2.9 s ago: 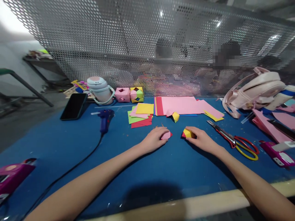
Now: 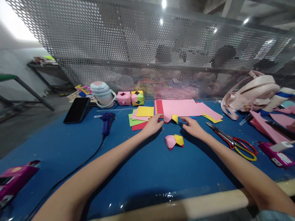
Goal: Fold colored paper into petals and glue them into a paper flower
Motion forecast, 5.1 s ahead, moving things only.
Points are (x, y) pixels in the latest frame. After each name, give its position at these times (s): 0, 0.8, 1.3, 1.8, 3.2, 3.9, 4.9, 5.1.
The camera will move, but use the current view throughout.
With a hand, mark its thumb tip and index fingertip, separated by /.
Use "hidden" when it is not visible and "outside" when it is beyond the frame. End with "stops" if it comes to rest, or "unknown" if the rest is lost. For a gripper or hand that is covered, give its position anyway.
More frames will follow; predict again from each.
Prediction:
pink folded paper petal: (170, 142) (169, 130) (171, 131) (182, 132) (183, 125) (179, 126) (178, 129) (177, 130)
yellow folded paper petal: (179, 141) (176, 129) (182, 132) (190, 136) (185, 132) (180, 134) (178, 138) (177, 138)
joined pink and yellow petal pair: (171, 118) (171, 118) (174, 118) (177, 121) (165, 126) (169, 127) (169, 130) (169, 131)
left hand: (163, 121)/(166, 116) (169, 128)/(171, 122) (171, 115)/(174, 112) (175, 123)/(181, 120) (167, 121)/(168, 118) (171, 126)/(173, 121) (171, 129)/(172, 124) (171, 128)/(173, 124)
right hand: (184, 125)/(179, 119) (177, 131)/(176, 125) (172, 134)/(169, 128) (197, 136)/(182, 125) (185, 137)/(183, 120) (182, 136)/(180, 122) (178, 144)/(178, 127) (178, 144)/(177, 127)

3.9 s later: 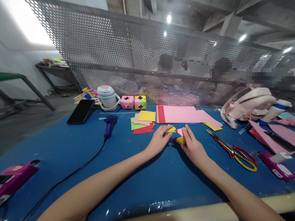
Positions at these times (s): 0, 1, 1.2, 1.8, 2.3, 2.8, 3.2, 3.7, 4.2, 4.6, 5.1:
pink folded paper petal: (180, 132) (179, 136) (178, 136) (179, 139) (178, 138) (178, 136) (181, 134) (178, 136) (178, 136) (180, 134) (181, 135)
yellow folded paper petal: (181, 141) (178, 144) (177, 145) (180, 147) (178, 145) (178, 143) (180, 142) (178, 145) (177, 145) (181, 142) (181, 142)
joined pink and yellow petal pair: (171, 133) (170, 136) (170, 137) (170, 141) (169, 140) (169, 140) (171, 138) (170, 140) (169, 141) (171, 139) (171, 139)
left hand: (172, 132)/(174, 127) (172, 134)/(173, 130) (172, 134)/(173, 130) (172, 137)/(175, 134) (173, 136)/(174, 133) (169, 134)/(173, 131) (169, 137)/(174, 131) (171, 136)/(174, 131) (171, 135)/(173, 131) (169, 148)/(173, 129) (170, 147)/(175, 130)
right hand: (183, 143)/(181, 128) (179, 150)/(179, 133) (178, 150)/(178, 134) (180, 151)/(178, 137) (178, 150)/(176, 135) (178, 149)/(177, 133) (180, 147)/(181, 131) (178, 151)/(177, 135) (178, 151)/(177, 134) (181, 147)/(180, 131) (181, 148)/(180, 132)

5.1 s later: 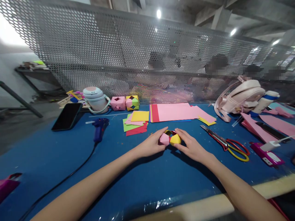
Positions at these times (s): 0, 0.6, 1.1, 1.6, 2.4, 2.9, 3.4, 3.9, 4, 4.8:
pink folded paper petal: (175, 133) (173, 134) (172, 135) stops
yellow folded paper petal: (175, 139) (173, 141) (173, 142) (172, 143) (173, 143) (171, 145) stops
joined pink and yellow petal pair: (165, 137) (164, 139) (164, 140) (164, 141) (163, 140) (162, 142) stops
left hand: (165, 146)/(169, 128) (165, 146)/(168, 131) (165, 147)/(169, 132) (167, 149)/(171, 134) (169, 142)/(170, 134) (161, 132)/(165, 129) (162, 133)/(167, 134) (159, 134)/(166, 133) (160, 134)/(166, 134) (164, 134)/(164, 131)
right hand: (176, 145)/(174, 130) (174, 146)/(171, 131) (173, 148)/(171, 132) (173, 149)/(170, 133) (171, 150)/(170, 133) (173, 150)/(175, 130) (172, 149)/(172, 132) (172, 151)/(172, 132) (172, 150)/(172, 131) (174, 142)/(173, 131)

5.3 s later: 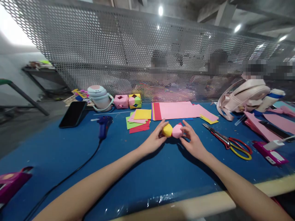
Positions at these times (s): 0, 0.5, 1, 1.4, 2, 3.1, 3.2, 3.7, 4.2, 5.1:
pink folded paper petal: (177, 131) (175, 150) (174, 150) (174, 149) (176, 147) (176, 143) (175, 139) (169, 115) stops
yellow folded paper petal: (175, 141) (178, 139) (180, 141) (179, 139) (178, 137) (177, 134) (176, 131) (170, 109) (171, 111) (171, 111)
joined pink and yellow petal pair: (167, 130) (167, 140) (168, 138) (168, 137) (167, 138) (166, 136) (166, 133) (162, 113) stops
left hand: (166, 139)/(169, 123) (166, 133)/(164, 124) (164, 126)/(169, 125) (166, 127)/(172, 128) (164, 128)/(169, 127) (166, 144)/(169, 128) (166, 140)/(168, 125) (160, 116)/(160, 105) (145, 119)/(144, 114) (139, 116)/(140, 119)
right hand: (182, 139)/(179, 130) (180, 155)/(181, 128) (173, 159)/(184, 133) (171, 155)/(179, 131) (175, 155)/(178, 129) (176, 149)/(177, 129) (175, 145)/(176, 126) (169, 119)/(171, 107) (178, 120)/(178, 114) (162, 127)/(158, 128)

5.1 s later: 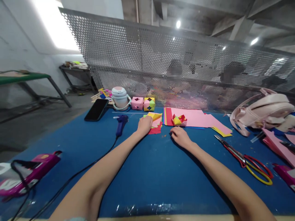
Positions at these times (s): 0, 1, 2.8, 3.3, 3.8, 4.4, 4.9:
green paper square: hidden hidden (155, 122) (162, 133) (183, 143) (186, 154) (189, 154)
left hand: (153, 119)/(152, 122) (156, 129)/(153, 127) (149, 118)/(150, 116) (152, 128)/(152, 127) (172, 123)/(174, 128) (180, 150)/(185, 149) (178, 149)/(183, 149)
right hand: (173, 133)/(170, 133) (166, 127)/(162, 127) (160, 127)/(160, 129) (174, 136)/(172, 138) (197, 145)/(193, 145) (191, 152)/(188, 147) (193, 150)/(191, 146)

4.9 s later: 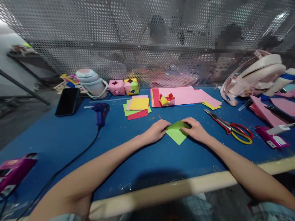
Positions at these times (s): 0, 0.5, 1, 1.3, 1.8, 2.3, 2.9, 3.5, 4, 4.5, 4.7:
left hand: (167, 129)/(172, 128) (165, 130)/(168, 132) (164, 129)/(167, 132) (164, 130)/(166, 132) (164, 130)/(166, 132) (161, 127)/(165, 131) (178, 144)/(175, 145) (188, 161)/(179, 150) (188, 162)/(179, 150) (188, 160)/(179, 151) (188, 158)/(179, 150)
right hand: (182, 127)/(180, 124) (184, 134)/(182, 135) (182, 139)/(181, 139) (183, 140)/(181, 141) (184, 142)/(182, 141) (184, 143)/(181, 142) (184, 143)/(182, 144) (185, 136)/(178, 135) (171, 135)/(165, 134) (199, 132)/(189, 132) (205, 131)/(197, 131)

